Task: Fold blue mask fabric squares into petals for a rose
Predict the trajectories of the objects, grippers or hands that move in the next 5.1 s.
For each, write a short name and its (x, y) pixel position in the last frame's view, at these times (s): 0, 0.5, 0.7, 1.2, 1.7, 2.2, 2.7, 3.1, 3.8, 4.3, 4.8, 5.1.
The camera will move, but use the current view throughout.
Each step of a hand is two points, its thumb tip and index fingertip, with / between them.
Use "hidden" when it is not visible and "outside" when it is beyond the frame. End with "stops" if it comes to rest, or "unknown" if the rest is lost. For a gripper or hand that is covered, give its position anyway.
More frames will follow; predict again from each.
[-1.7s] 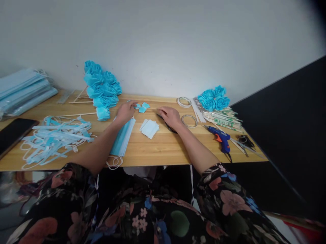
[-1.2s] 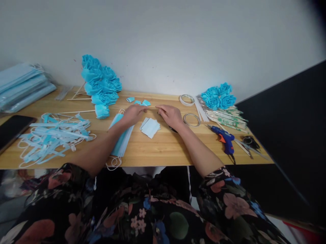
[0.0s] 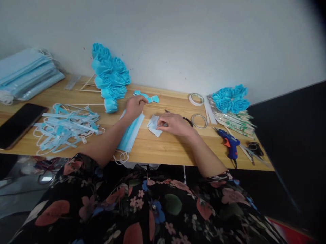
blue mask fabric square: (155, 124) (156, 126) (157, 123) (161, 113) (161, 111) (162, 107) (163, 108) (167, 103) (160, 102) (161, 104) (165, 118) (162, 119)
thin roll of double-sided tape: (199, 121) (199, 121) (199, 121) (199, 121) (199, 121) (199, 121) (199, 121) (199, 121) (199, 121) (199, 122) (199, 122) (189, 112)
left hand: (141, 103)/(147, 104) (153, 118)/(161, 119) (156, 116)/(162, 117) (162, 112)/(158, 113) (161, 109)/(154, 113) (159, 104)/(151, 111) (160, 105)/(152, 112) (160, 101)/(160, 114) (160, 104)/(160, 109) (158, 107)/(158, 109) (160, 114)/(163, 112) (162, 109)/(167, 106)
right hand: (156, 128)/(159, 127) (162, 133)/(160, 134) (161, 126)/(160, 127) (167, 109)/(166, 110) (164, 110)/(168, 113) (169, 105)/(167, 110) (165, 108)/(169, 111) (167, 108)/(166, 110) (169, 108)/(166, 104) (187, 96)/(183, 93) (202, 129)/(200, 129) (194, 119)/(193, 120)

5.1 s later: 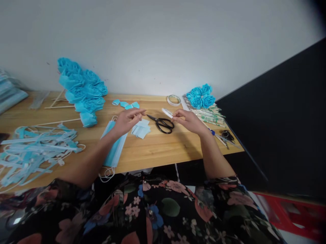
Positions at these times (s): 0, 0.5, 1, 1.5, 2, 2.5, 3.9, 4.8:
thin roll of double-sided tape: (168, 114) (148, 115) (148, 115) (149, 112) (144, 107) (141, 102) (135, 100) (144, 103)
black scissors: (162, 123) (162, 123) (162, 123) (162, 123) (160, 123) (160, 123) (149, 121) (153, 118)
left hand: (142, 115)/(147, 112) (144, 118)/(145, 122) (143, 118)/(145, 124) (142, 116)/(143, 122) (139, 110)/(138, 117) (139, 109)/(141, 110) (132, 110)/(135, 112) (139, 112)/(141, 119)
right hand: (173, 119)/(172, 120) (153, 110)/(149, 111) (150, 112)/(148, 115) (158, 104)/(154, 104) (161, 120)/(160, 118) (164, 126)/(161, 117) (152, 119)/(140, 126) (152, 114)/(139, 120)

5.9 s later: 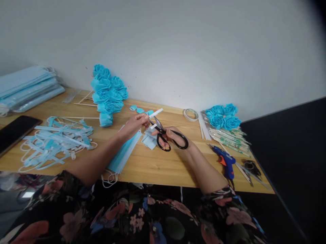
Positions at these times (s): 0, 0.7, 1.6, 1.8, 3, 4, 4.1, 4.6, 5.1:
black scissors: (167, 136) (167, 136) (167, 133) (162, 141) (167, 135) (170, 132) (169, 133) (166, 136) (167, 135)
left hand: (149, 116)/(146, 124) (151, 121)/(149, 127) (153, 119)/(152, 126) (152, 117)/(150, 124) (152, 120)/(151, 128) (151, 117)/(154, 122) (153, 118)/(154, 123) (153, 118)/(151, 123) (150, 113)/(149, 121)
right hand: (166, 131)/(152, 136) (166, 131)/(152, 135) (165, 129)/(152, 132) (155, 143)/(147, 140) (168, 130)/(152, 135) (168, 126)/(153, 131) (168, 126)/(153, 131) (160, 134)/(150, 138) (170, 134)/(152, 135)

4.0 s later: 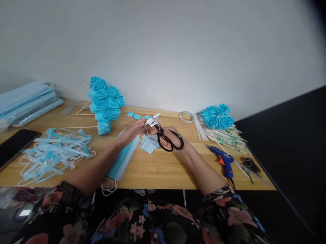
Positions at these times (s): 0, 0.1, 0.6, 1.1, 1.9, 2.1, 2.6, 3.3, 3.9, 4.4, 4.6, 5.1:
thin roll of double-sided tape: (154, 119) (155, 119) (152, 119) (151, 118) (152, 118) (152, 119) (151, 119) (150, 120) (151, 122) (150, 120) (154, 123) (159, 124)
black scissors: (166, 136) (165, 136) (162, 140) (162, 138) (163, 138) (164, 138) (164, 138) (163, 138) (162, 139) (175, 138) (197, 148) (185, 159)
left hand: (146, 122)/(150, 127) (148, 123)/(150, 128) (148, 123)/(147, 128) (145, 119)/(145, 126) (145, 121)/(148, 128) (145, 123)/(148, 128) (146, 126)/(147, 132) (148, 127)/(145, 134) (147, 126)/(143, 132) (145, 121)/(145, 126) (147, 123)/(145, 127) (152, 123)/(148, 124)
right hand: (163, 129)/(150, 136) (162, 130)/(150, 136) (155, 137)/(147, 142) (165, 137)/(148, 139) (164, 135)/(149, 138) (164, 134)/(150, 139) (161, 134)/(149, 138) (160, 134)/(150, 139) (154, 139)/(147, 142) (173, 144)/(168, 127) (202, 147)/(191, 140) (189, 156)/(186, 160)

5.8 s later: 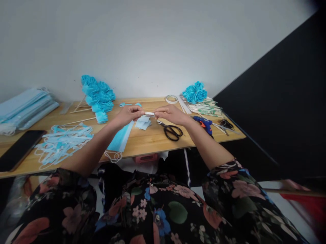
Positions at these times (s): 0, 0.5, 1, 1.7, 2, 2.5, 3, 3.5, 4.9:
blue mask fabric square: (144, 119) (144, 119) (144, 119) (144, 119) (144, 119) (144, 119) (142, 118) (143, 117) (141, 111)
thin roll of double-sided tape: (149, 113) (155, 111) (162, 109) (174, 97) (167, 107) (168, 110) (163, 107) stops
left hand: (147, 114)/(142, 117) (144, 108)/(144, 102) (131, 112)/(134, 111) (132, 114)/(133, 114) (137, 115)/(138, 114) (134, 111)/(135, 112) (136, 116)/(138, 117) (136, 120)/(139, 123) (140, 110)/(142, 108)
right hand: (154, 114)/(155, 121) (157, 107)/(159, 110) (165, 98)/(166, 105) (175, 98)/(176, 100) (172, 111)/(170, 112) (170, 115)/(168, 112) (152, 119)/(146, 119) (150, 119)/(147, 120) (148, 112)/(144, 110)

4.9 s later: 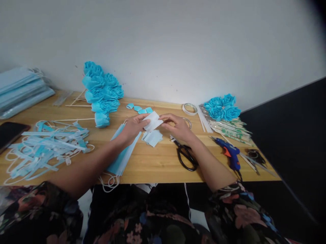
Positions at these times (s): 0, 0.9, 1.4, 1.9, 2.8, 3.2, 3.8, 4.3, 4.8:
left hand: (152, 121)/(154, 116) (154, 125)/(154, 117) (153, 125)/(155, 118) (156, 127)/(156, 116) (153, 126)/(155, 114) (154, 120)/(157, 117) (153, 121)/(155, 124) (155, 122)/(157, 126) (154, 122)/(156, 127)
right hand: (162, 125)/(157, 120) (158, 126)/(159, 127) (158, 127)/(159, 127) (159, 126)/(159, 127) (160, 126)/(155, 114) (161, 122)/(159, 109) (162, 123)/(160, 116) (161, 122)/(161, 123) (159, 123)/(159, 109)

